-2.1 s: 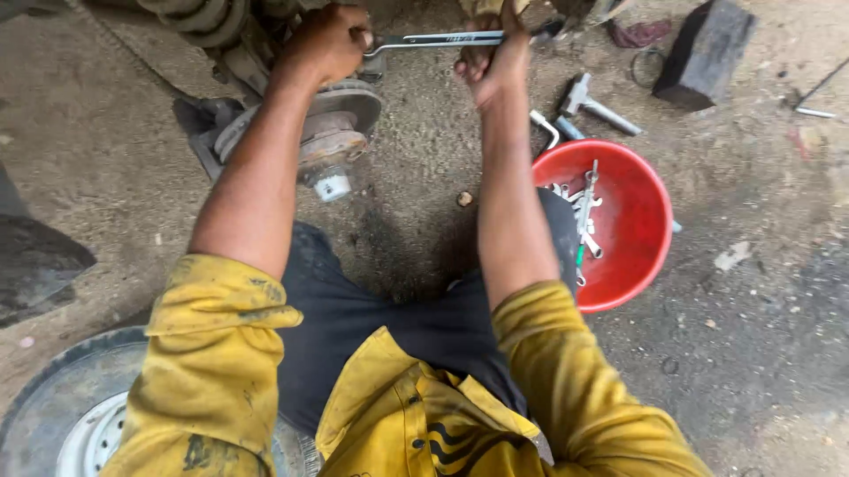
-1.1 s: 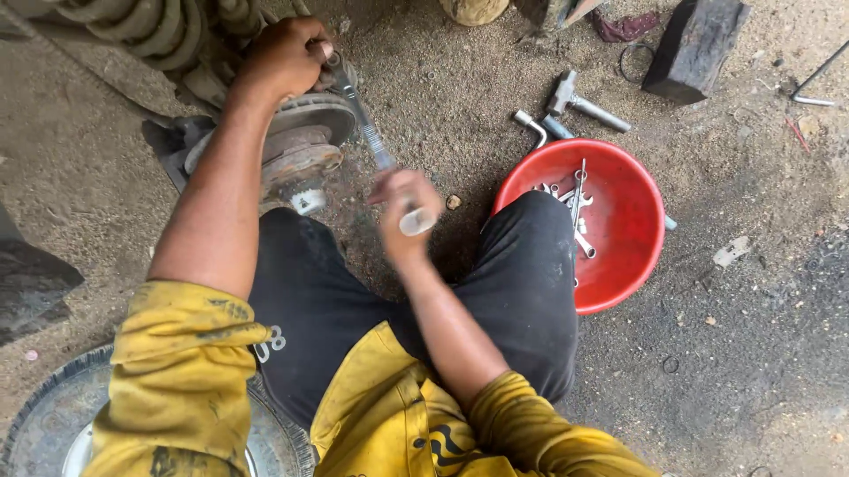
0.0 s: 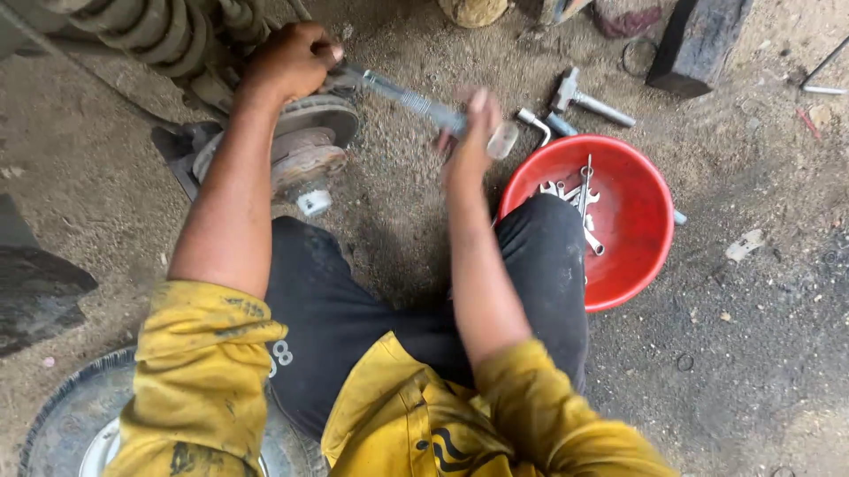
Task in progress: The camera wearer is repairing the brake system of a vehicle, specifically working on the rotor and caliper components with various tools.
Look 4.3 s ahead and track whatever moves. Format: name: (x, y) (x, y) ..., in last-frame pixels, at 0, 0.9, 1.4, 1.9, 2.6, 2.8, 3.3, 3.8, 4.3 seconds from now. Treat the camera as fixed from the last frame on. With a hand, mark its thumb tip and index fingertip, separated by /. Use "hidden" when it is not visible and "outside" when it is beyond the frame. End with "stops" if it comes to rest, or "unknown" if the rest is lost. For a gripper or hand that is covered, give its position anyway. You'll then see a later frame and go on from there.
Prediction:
long double-ended ring spanner: (418, 105) (385, 139) (431, 40) (427, 38) (600, 226) (601, 253) (585, 248) stops
metal-handled hammer: (589, 103) (589, 103) (589, 103) (589, 103) (589, 103) (589, 103) (601, 123) (594, 119) (567, 138)
left hand: (337, 45)/(331, 46) (338, 42)/(334, 47) (342, 50)/(340, 57) (319, 19)/(321, 29) (299, 44)/(296, 42) (252, 90)/(240, 71) (256, 114)/(223, 93) (251, 96)/(227, 74) (234, 106)/(227, 89)
right hand: (477, 92)/(455, 91) (390, 168)/(387, 157) (493, 16)/(479, 39) (472, 33)/(459, 33) (592, 231)/(607, 212) (577, 231)/(575, 206) (580, 126)/(598, 108) (592, 121)/(602, 112) (564, 163)/(568, 159)

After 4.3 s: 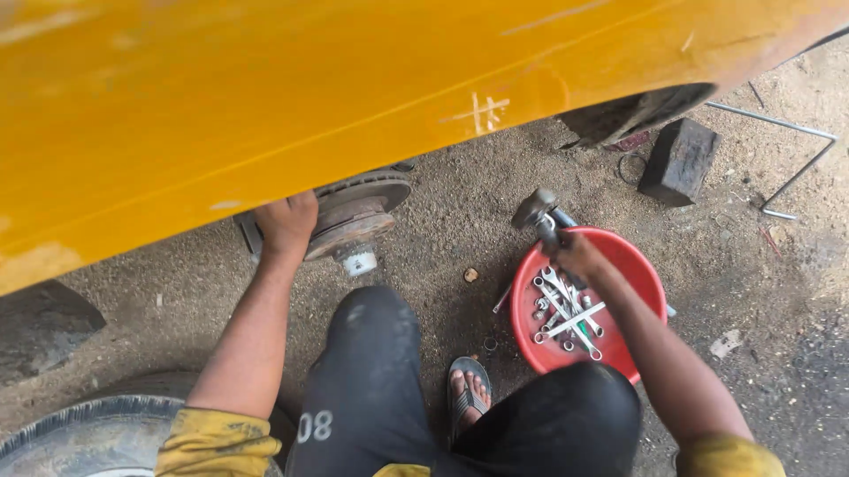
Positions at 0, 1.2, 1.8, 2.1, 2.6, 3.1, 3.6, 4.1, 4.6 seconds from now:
metal-handled hammer: (547, 228) (595, 229) (532, 251) (676, 296) (771, 325) (451, 233) (429, 229) stops
brake rotor and hub assembly: (342, 215) (291, 220) (299, 214) (292, 215) (278, 209) (285, 216) (278, 201) (358, 212) (358, 212)
tie rod with ball joint end: (367, 153) (367, 153) (367, 153) (367, 153) (367, 153) (367, 153) (367, 153) (401, 151) (409, 157)
left hand: (297, 170)/(293, 158) (184, 202)/(174, 189) (193, 198)/(181, 185) (191, 206)/(179, 198) (175, 192)/(164, 189) (162, 202)/(150, 184) (172, 178)/(152, 157) (405, 155)/(392, 130) (417, 146)/(402, 132)
right hand: (544, 248)/(547, 246) (577, 235)/(571, 241) (519, 262)/(513, 259) (581, 228)/(571, 245) (755, 297)/(741, 309) (455, 240)/(464, 246) (399, 231)/(405, 226) (423, 163)/(391, 160) (426, 159)/(409, 159)

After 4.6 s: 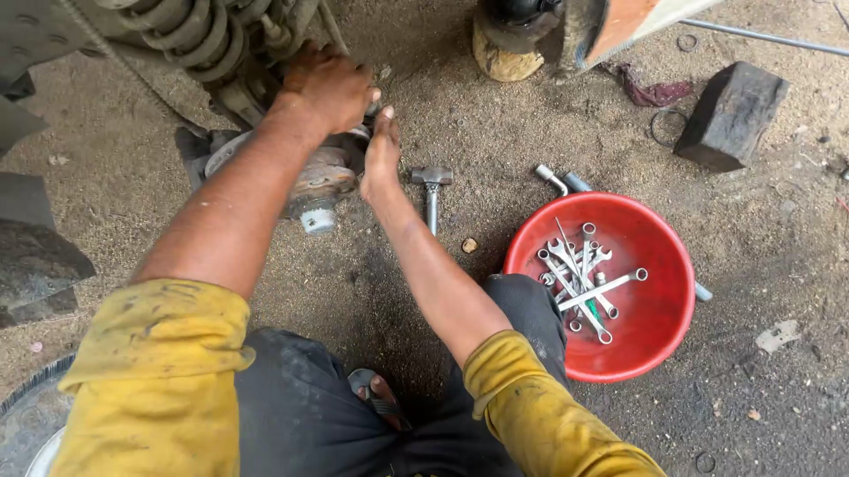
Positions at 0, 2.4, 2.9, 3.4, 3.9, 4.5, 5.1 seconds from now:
long double-ended ring spanner: (593, 291) (620, 271) (642, 223) (374, 178) (324, 205) (372, 191) (412, 125)
tie rod with ball joint end: (369, 106) hidden (360, 84) hidden hidden hidden hidden
right hand: (390, 108)/(382, 110) (586, 273)/(585, 281) (628, 224)/(613, 228) (395, 206)/(387, 195) (326, 212)/(317, 215) (416, 254)/(404, 230) (471, 106)/(444, 102)

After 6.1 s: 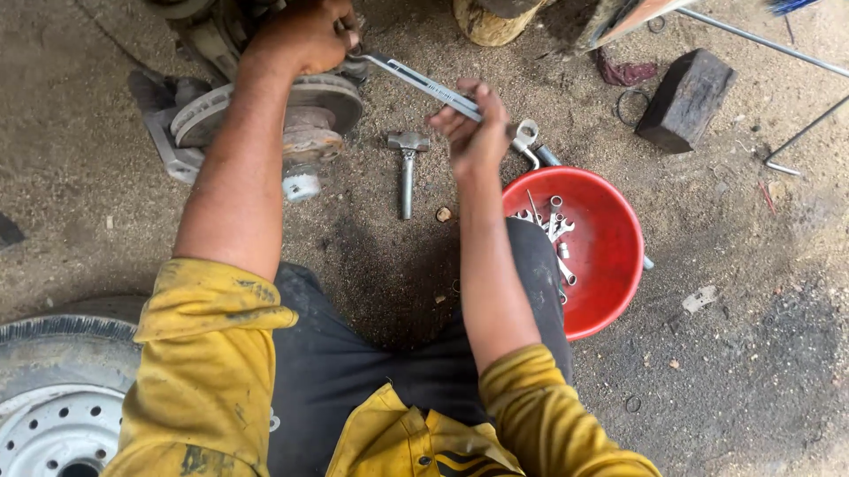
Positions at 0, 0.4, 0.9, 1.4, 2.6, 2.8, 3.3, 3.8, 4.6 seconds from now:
long double-ended ring spanner: (438, 91) (395, 111) (367, 138) (383, 133) (447, 59) (405, 118) (441, 72) (364, 142) (371, 150)
left hand: (354, 41)/(349, 32) (344, 21)/(343, 24) (355, 39)/(343, 39) (350, 42)/(346, 44) (366, 43)/(351, 37) (357, 34)/(347, 31) (353, 40)/(345, 38) (352, 43)/(348, 38) (369, 47)/(351, 34)
right hand: (484, 83)/(460, 83) (416, 141)/(406, 145) (347, 179)/(354, 165) (376, 162)/(376, 146) (472, 44)/(444, 45) (425, 125)/(400, 120) (481, 49)/(450, 39) (344, 166)/(353, 148) (350, 168)/(353, 154)

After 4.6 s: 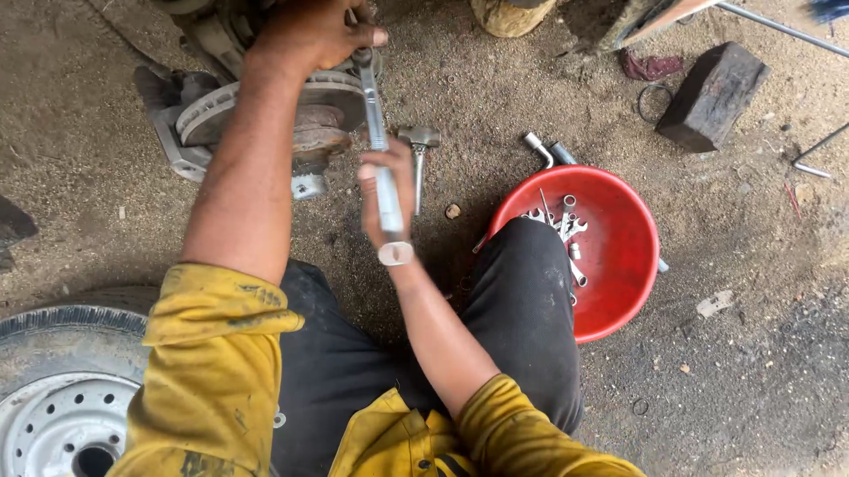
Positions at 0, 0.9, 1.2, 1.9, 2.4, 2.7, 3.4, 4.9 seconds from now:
long double-ended ring spanner: (379, 152) (434, 21) (489, 66) (570, 224) (562, 247) stops
tie rod with ball joint end: hidden hidden hidden (356, 50) (358, 54) (352, 49) (382, 41) (370, 45)
left hand: (383, 40)/(365, 26) (369, 7)/(355, 3) (376, 7)/outside (358, 48)/(326, 23) (355, 46)/(331, 20) (356, 48)/(348, 1) (371, 33)/(359, 3) (344, 31)/(359, 21)
right hand: (360, 168)/(364, 153) outside/(446, 9) (506, 38)/(485, 37) (568, 189)/(571, 179) (412, 91)/(401, 92) (373, 54)/(352, 39) (399, 36)/(390, 27) (392, 42)/(383, 33)

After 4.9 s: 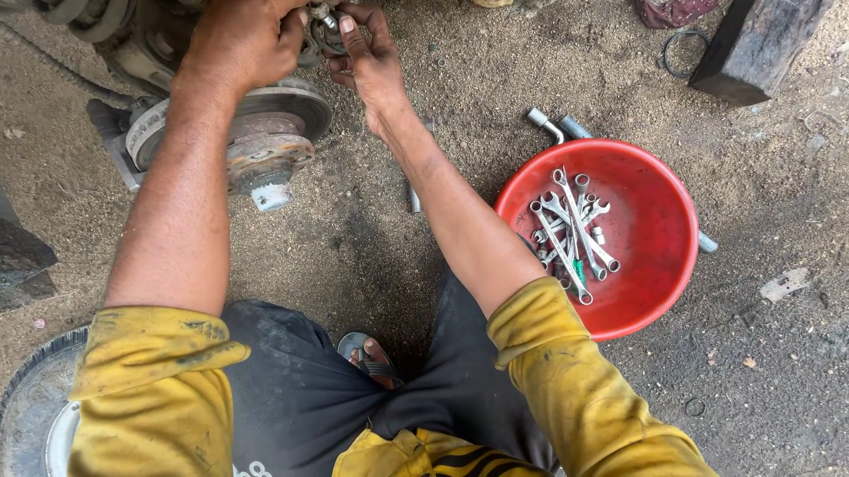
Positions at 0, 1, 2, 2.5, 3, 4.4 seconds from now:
tie rod with ball joint end: (328, 29) (330, 31) (331, 35) (328, 36) (370, 7) hidden
left hand: (290, 21)/(305, 6) (302, 14)/(290, 5) (324, 34)/(291, 4) (321, 24)/(300, 0) unknown
right hand: (345, 21)/(337, 12) (343, 21)/(339, 11) (340, 20)/(335, 10) (338, 19)/(332, 9) outside (644, 228)/(642, 226)

